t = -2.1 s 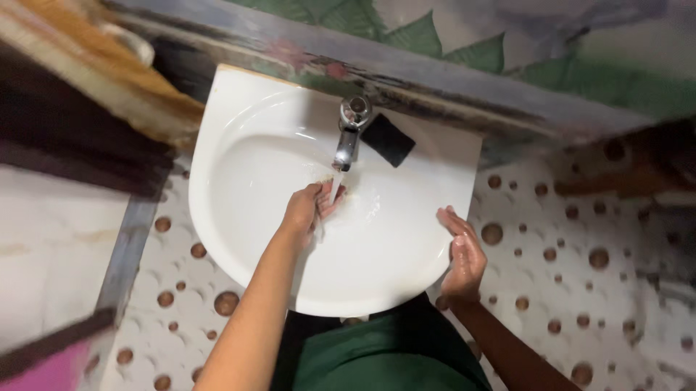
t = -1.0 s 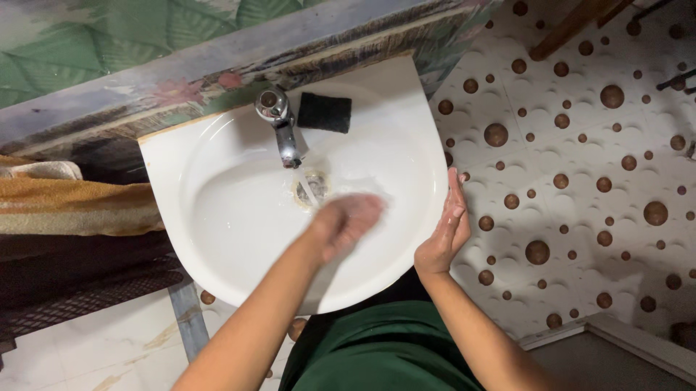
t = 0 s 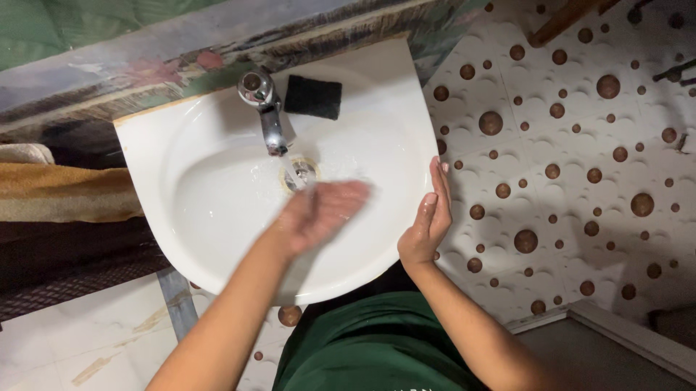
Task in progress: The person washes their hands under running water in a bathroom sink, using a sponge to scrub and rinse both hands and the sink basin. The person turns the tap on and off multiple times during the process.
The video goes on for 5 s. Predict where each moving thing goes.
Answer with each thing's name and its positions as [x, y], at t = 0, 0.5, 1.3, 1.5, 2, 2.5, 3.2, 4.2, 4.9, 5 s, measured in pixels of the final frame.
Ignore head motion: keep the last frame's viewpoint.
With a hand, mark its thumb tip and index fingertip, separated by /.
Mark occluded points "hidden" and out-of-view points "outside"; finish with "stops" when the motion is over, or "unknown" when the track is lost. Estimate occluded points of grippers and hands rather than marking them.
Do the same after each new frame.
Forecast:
left hand: [313, 180]/[352, 191] [278, 180]/[300, 170] [314, 186]/[341, 180] [259, 183]/[281, 170] [268, 173]/[291, 162] [256, 183]/[279, 169] [260, 178]/[284, 167] [288, 157]/[308, 155] stops
right hand: [433, 194]/[433, 162] [432, 195]/[435, 162] [424, 193]/[430, 161] [440, 179]/[435, 144] [409, 176]/[415, 141] [293, 226]/[295, 182] [308, 228]/[303, 190] [360, 212]/[351, 173] [382, 263]/[381, 194] [379, 266]/[383, 188]

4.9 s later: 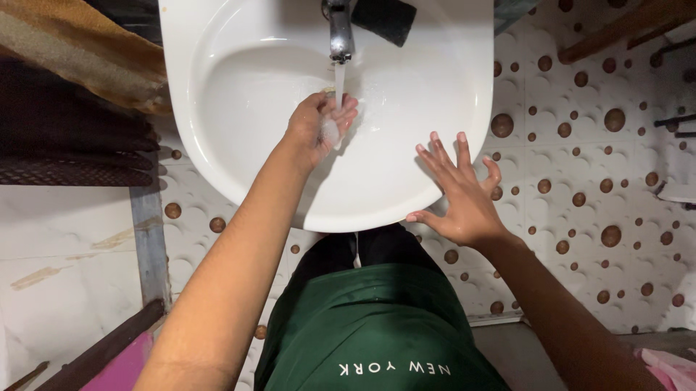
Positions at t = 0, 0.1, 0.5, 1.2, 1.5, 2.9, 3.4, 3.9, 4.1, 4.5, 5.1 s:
left hand: [322, 95]/[344, 100] [323, 94]/[346, 98] [335, 89]/[357, 91] [315, 103]/[309, 112] [313, 113]/[325, 104] [312, 96]/[333, 100] [290, 101]/[307, 95] [321, 113]/[343, 114] [327, 97]/[347, 96] [316, 88]/[323, 104] [309, 111]/[321, 127]
right hand: [406, 220]/[422, 151] [404, 222]/[426, 144] [351, 201]/[358, 118] [291, 70]/[291, 85] [338, 137]/[342, 118] [380, 198]/[390, 192] [316, 84]/[306, 88] [408, 189]/[393, 201] [409, 201]/[395, 196] [357, 225]/[353, 188] [453, 115]/[445, 79]

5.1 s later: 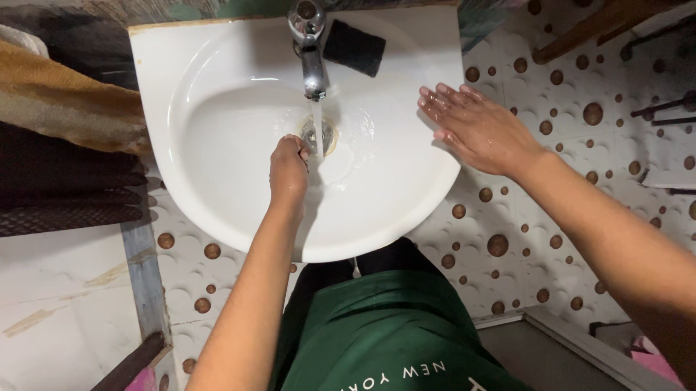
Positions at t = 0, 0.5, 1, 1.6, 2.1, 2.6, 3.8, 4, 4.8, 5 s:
left hand: [291, 142]/[304, 156] [312, 139]/[315, 135] [282, 140]/[300, 136] [287, 138]/[303, 123] [381, 130]/[400, 125] [346, 123]/[372, 116] [350, 129]/[365, 111] [325, 156]/[336, 148] [276, 142]/[300, 123] [356, 143]/[384, 140]
right hand: [434, 137]/[423, 101] [356, 161]/[341, 161] [303, 158]/[303, 166] [458, 95]/[429, 83] [457, 91]/[434, 73] [449, 96]/[431, 76] [450, 93]/[433, 74] [450, 95]/[430, 76] [449, 96]/[429, 80] [443, 96]/[425, 81]

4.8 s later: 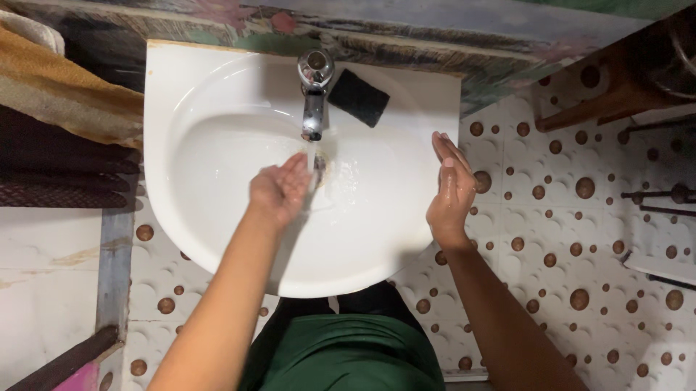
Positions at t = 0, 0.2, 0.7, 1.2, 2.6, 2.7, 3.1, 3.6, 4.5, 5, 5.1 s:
left hand: [278, 166]/[305, 151] [356, 181]/[383, 183] [265, 186]/[290, 173] [223, 182]/[251, 167] [137, 192]/[183, 173] [133, 198]/[178, 178] [148, 212]/[191, 193] [235, 191]/[265, 185] [305, 169]/[316, 176] [295, 161]/[299, 177] [297, 155]/[301, 179]
right hand: [451, 157]/[435, 138] [445, 157]/[430, 137] [375, 225]/[385, 198] [297, 262]/[298, 227] [212, 247]/[224, 216] [213, 246]/[225, 213] [309, 157]/[293, 157] [299, 212]/[308, 216] [365, 285]/[354, 226] [379, 202]/[377, 185] [389, 193]/[383, 189]

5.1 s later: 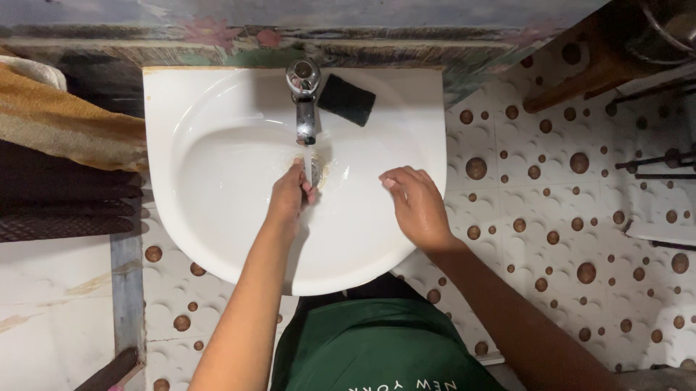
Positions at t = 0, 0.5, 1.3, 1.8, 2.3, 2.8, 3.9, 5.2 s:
dark green scouring sponge: [347, 100] [347, 100] [347, 100] [347, 100] [347, 100] [345, 103] [429, 136] [410, 157]
left hand: [297, 160]/[303, 183] [293, 176]/[301, 172] [306, 166]/[321, 154] [292, 187]/[301, 172] [325, 163]/[341, 154] [301, 193]/[313, 187] [313, 145]/[322, 133] [305, 133]/[323, 118]
right hand: [389, 187]/[382, 184] [318, 180]/[307, 182] [439, 108]/[427, 89] [435, 106]/[426, 88] [424, 111]/[417, 90] [355, 132]/[356, 113] [451, 123]/[445, 124] [430, 146]/[423, 150]

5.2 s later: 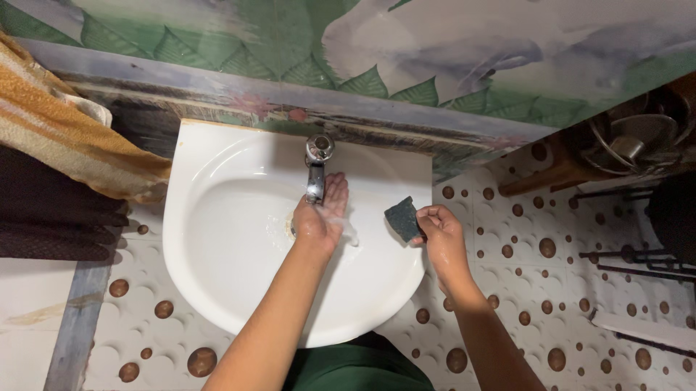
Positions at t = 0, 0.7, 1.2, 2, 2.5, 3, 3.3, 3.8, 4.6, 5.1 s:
dark green scouring sponge: [403, 219] [404, 223] [410, 223] [426, 221] [362, 253] [328, 271] [328, 277] [291, 297] [285, 298] [283, 300]
left hand: [314, 188]/[332, 177] [314, 190]/[333, 178] [304, 232]/[321, 218] [383, 168]/[387, 165] [366, 218]/[370, 230] [328, 237]/[331, 243] [327, 241]/[331, 246] [279, 261]/[287, 264] [270, 263]/[277, 265] [270, 264]/[276, 266]
right hand: [422, 213]/[415, 215] [423, 216]/[417, 219] [430, 215]/[421, 217] [448, 215]/[438, 218] [379, 255]/[371, 245] [401, 185]/[432, 158] [355, 206]/[350, 186] [317, 222]/[304, 225] [397, 206]/[389, 188] [365, 184]/[391, 153]

